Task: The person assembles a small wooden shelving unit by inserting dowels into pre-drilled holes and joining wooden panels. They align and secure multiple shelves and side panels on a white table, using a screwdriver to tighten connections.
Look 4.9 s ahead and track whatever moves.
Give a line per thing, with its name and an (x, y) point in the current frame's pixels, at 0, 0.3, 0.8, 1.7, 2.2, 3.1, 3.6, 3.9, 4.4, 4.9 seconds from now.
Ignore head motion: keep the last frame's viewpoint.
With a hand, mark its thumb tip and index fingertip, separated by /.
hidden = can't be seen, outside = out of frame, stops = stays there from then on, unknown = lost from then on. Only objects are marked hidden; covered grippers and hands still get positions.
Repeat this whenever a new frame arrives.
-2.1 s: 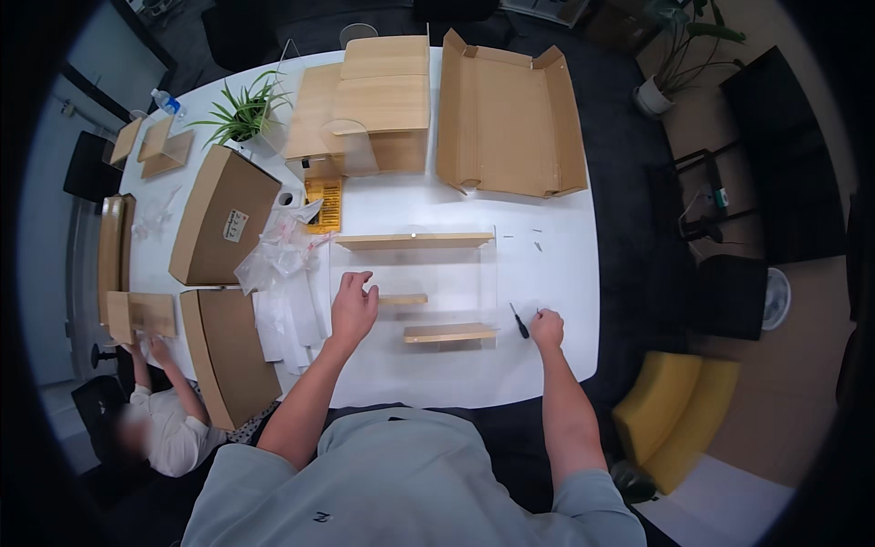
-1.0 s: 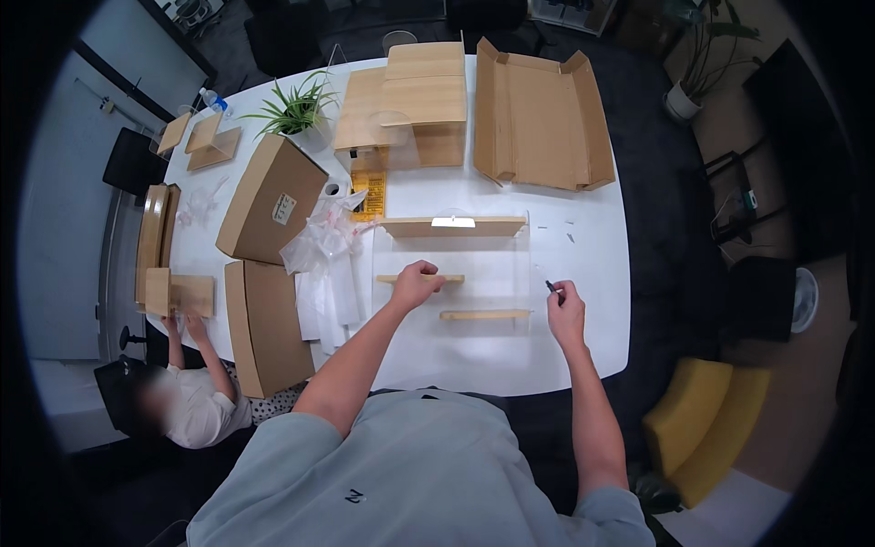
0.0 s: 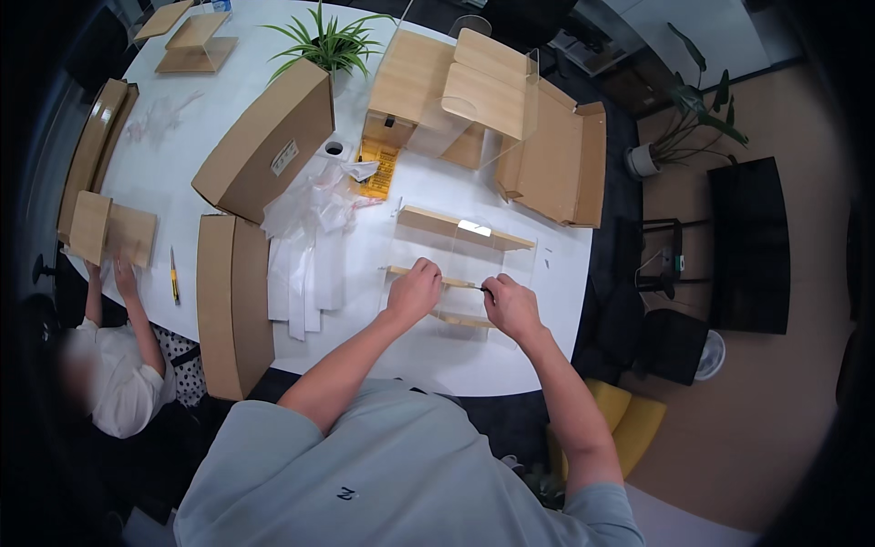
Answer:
left hand: (437, 278)/(434, 275) (436, 284)/(429, 283) (441, 290)/(440, 274) (455, 293)/(449, 284) (456, 292)/(450, 283) (456, 293)/(450, 284) (457, 297)/(450, 273) (457, 299)/(450, 279) (457, 298)/(449, 267) (452, 300)/(456, 279)

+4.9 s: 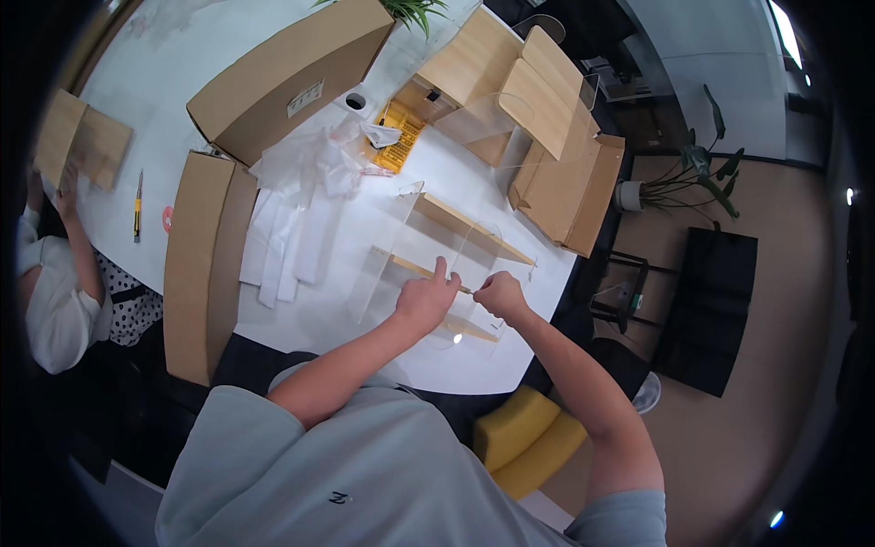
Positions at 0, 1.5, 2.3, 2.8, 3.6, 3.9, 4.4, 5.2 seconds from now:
left hand: (443, 299)/(453, 278) (453, 278)/(438, 273) stops

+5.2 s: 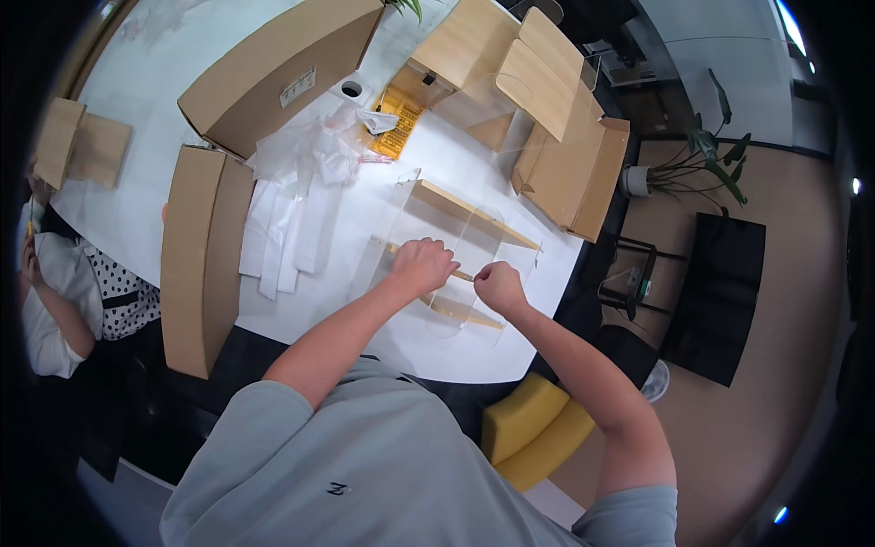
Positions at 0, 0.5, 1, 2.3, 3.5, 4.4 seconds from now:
small black-handled screwdriver: (476, 279) (474, 280) (474, 279) (473, 279) (505, 225) (503, 225)
left hand: (454, 265)/(440, 265) (453, 266)/(439, 264) (453, 266)/(440, 265) (452, 266)/(439, 265) (473, 227)/(472, 214) (475, 229)/(474, 216)
right hand: (481, 282)/(477, 278) (487, 294)/(487, 290) (481, 287)/(472, 284) (480, 290)/(479, 289) (516, 232)/(509, 230) (507, 230)/(504, 229)

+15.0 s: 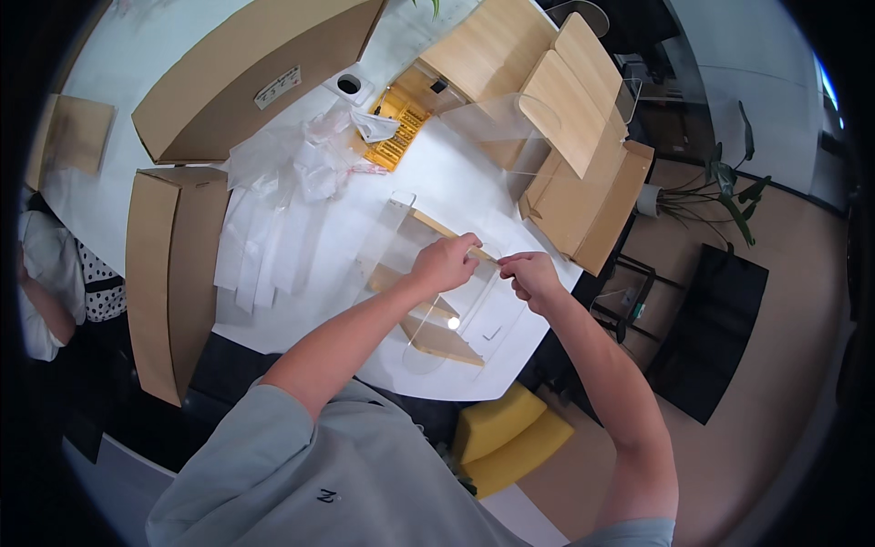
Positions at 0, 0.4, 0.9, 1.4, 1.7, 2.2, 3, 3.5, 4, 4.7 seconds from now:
small black-handled screwdriver: (500, 263) (497, 264) (499, 265) (496, 263) (497, 269) (495, 264) (495, 262) (498, 265) (501, 338) (465, 373)
left hand: (474, 265)/(474, 249) (474, 264)/(474, 250) (471, 265)/(472, 251) (471, 264)/(472, 249) (472, 266)/(471, 251) (473, 264)/(472, 249) (471, 262)/(472, 249) (473, 264)/(470, 245) (374, 255)/(357, 231) (349, 232)/(338, 234)
right hand: (504, 275)/(497, 268) (510, 279)/(510, 274) (505, 271)/(497, 268) (507, 278)/(507, 276) (497, 272)/(494, 274) (505, 280)/(508, 279) (504, 279)/(506, 278) (497, 274)/(494, 267) (496, 341)/(497, 332) (460, 371)/(461, 367)

